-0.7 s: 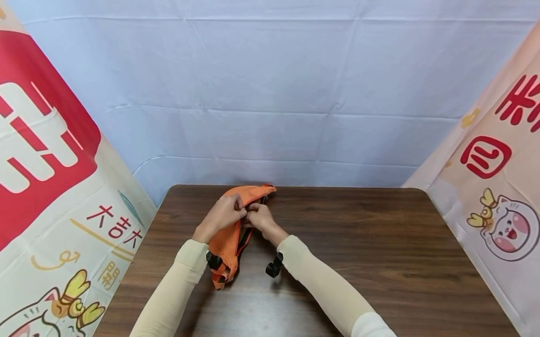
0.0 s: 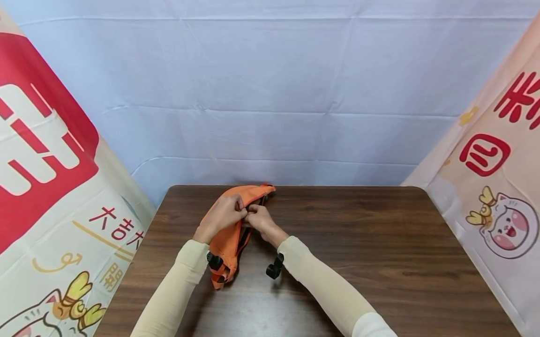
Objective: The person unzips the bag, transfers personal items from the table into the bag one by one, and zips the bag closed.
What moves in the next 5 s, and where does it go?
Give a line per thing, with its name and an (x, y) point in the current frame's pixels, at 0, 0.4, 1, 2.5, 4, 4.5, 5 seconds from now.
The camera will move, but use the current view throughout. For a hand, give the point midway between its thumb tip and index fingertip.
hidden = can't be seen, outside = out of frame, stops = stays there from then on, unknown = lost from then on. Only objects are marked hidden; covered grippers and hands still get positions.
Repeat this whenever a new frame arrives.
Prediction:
orange waist bag: (231, 234) (230, 234) (232, 234) (234, 226) (234, 224) (237, 220) (244, 217)
left hand: (250, 211) (251, 212) (253, 216) (220, 232) (216, 236) (218, 228) (223, 220)
right hand: (249, 216) (250, 215) (263, 210) (266, 188) (273, 193) (281, 195) (292, 200)

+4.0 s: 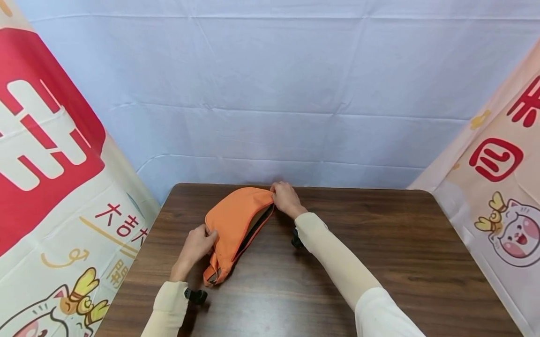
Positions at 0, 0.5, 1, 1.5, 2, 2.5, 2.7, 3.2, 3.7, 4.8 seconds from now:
orange waist bag: (238, 224) (240, 220) (248, 217) (260, 213) (269, 212) (275, 212) stops
left hand: (220, 235) (221, 227) (227, 219) (238, 211) (248, 207) (256, 204) (257, 204) (255, 205) (276, 215) (318, 240)
right hand: (278, 193) (286, 196) (296, 200) (310, 205) (321, 211) (329, 218) (331, 222) (333, 225) (330, 227) (332, 231)

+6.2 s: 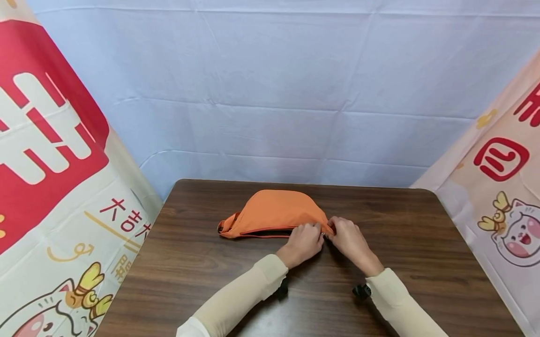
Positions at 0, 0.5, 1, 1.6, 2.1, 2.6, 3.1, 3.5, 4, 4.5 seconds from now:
left hand: (326, 234) (324, 234) (321, 233) (316, 234) (311, 234) (303, 233) (295, 233) (291, 233) (286, 232) (280, 233)

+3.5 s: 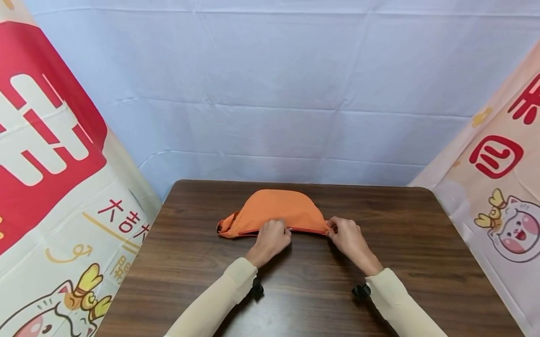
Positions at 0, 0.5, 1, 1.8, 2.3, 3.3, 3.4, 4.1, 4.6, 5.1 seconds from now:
left hand: (289, 232) (285, 231) (279, 232) (269, 232) (263, 232) (255, 232) (255, 232) (247, 233) (242, 235) (240, 234)

